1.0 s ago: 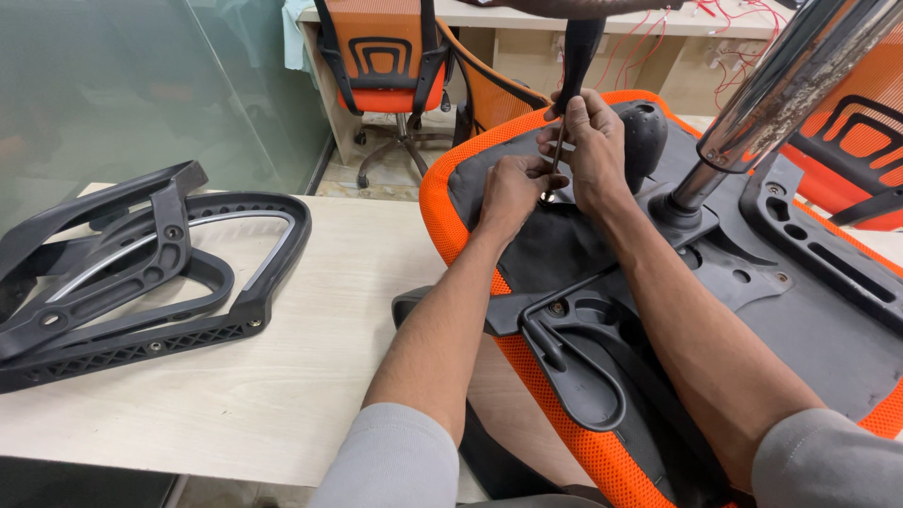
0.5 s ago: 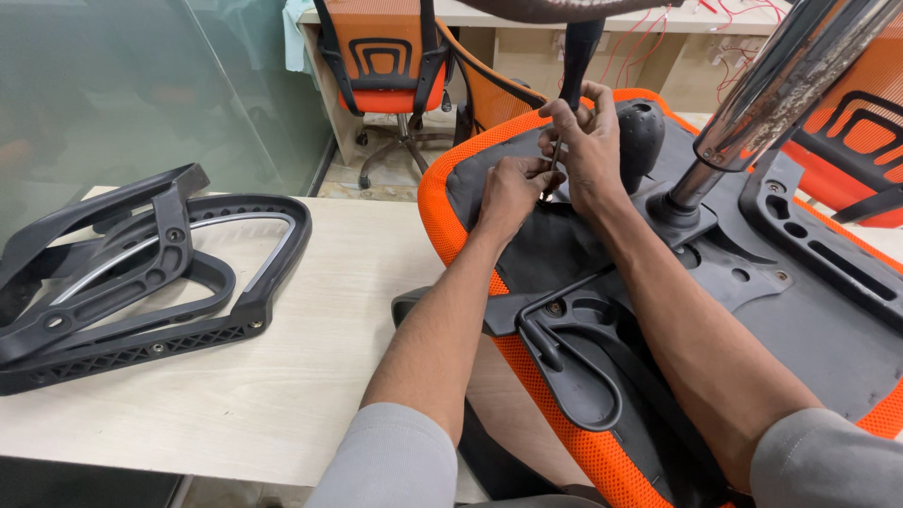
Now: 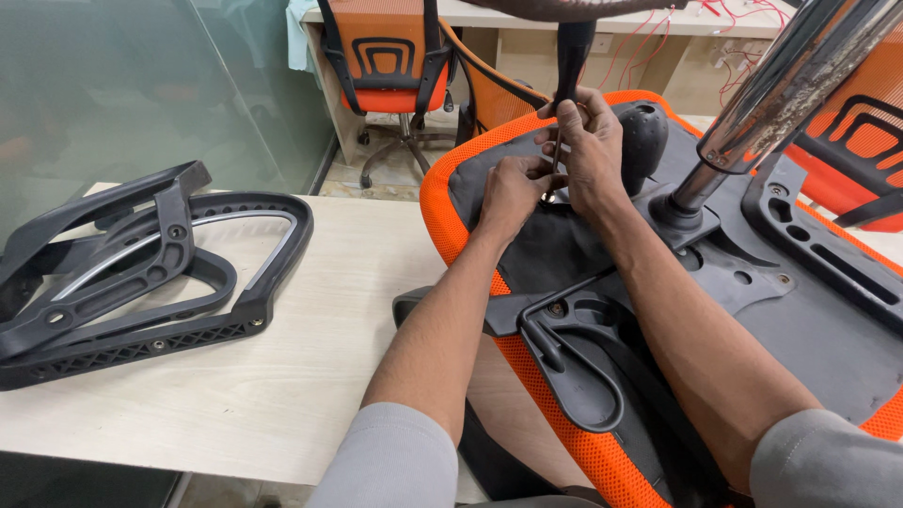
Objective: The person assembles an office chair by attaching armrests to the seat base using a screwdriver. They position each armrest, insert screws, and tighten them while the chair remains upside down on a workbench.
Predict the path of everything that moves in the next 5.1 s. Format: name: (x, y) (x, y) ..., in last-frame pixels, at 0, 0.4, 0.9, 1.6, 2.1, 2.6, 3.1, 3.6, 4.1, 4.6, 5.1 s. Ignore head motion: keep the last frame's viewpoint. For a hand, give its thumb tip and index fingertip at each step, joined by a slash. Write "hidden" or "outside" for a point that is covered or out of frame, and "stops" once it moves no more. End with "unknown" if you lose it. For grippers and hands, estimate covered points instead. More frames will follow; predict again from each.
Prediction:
black-handled screwdriver: (563, 99) (553, 102) (486, 105) (524, 119) (533, 139) (540, 144) (542, 148) (540, 142) (539, 139) (540, 129) (440, 157)
dark screw with washer: (546, 198) (544, 198) (541, 199) (542, 197) hidden hidden hidden hidden hidden hidden (476, 210)
left hand: (563, 178)/(560, 173) (553, 159)/(555, 156) (517, 142)/(520, 162) (516, 153)/(519, 162) (523, 167)/(519, 174) (525, 175)/(523, 175) (527, 175)/(523, 179) (528, 167)/(521, 174) (529, 166)/(523, 176) (523, 163)/(523, 164) (467, 202)/(467, 199)
right hand: (565, 98)/(560, 95) (573, 94)/(547, 102) (550, 197)/(562, 194) (551, 197)/(541, 191) (551, 201)/(540, 190) (550, 199)/(546, 190) (548, 197)/(548, 191) (556, 174)/(549, 170) (544, 202)/(560, 195) (537, 193)/(545, 191) (476, 199)/(479, 211)

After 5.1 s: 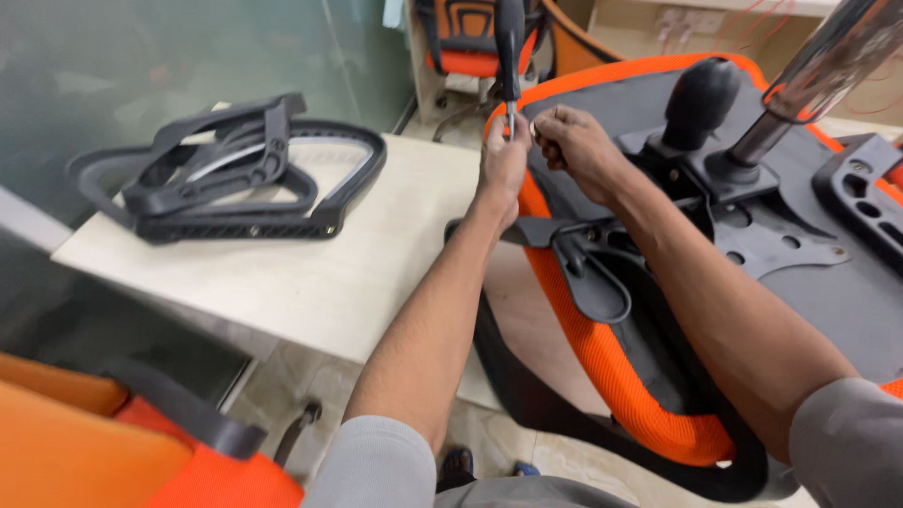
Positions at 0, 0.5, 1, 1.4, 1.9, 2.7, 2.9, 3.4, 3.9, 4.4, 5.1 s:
black-handled screwdriver: (511, 85) (450, 185) (366, 377) outside outside outside outside outside outside outside outside
dark screw with washer: (535, 131) (471, 229) (403, 408) outside outside outside outside outside outside outside hidden
left hand: (528, 129)/(528, 128) (461, 227)/(468, 225) (377, 419)/(388, 411) outside outside outside outside outside outside outside outside
right hand: (536, 121)/(537, 133) (480, 224)/(481, 226) (432, 409)/(432, 381) outside/(399, 507) outside outside outside outside outside outside outside

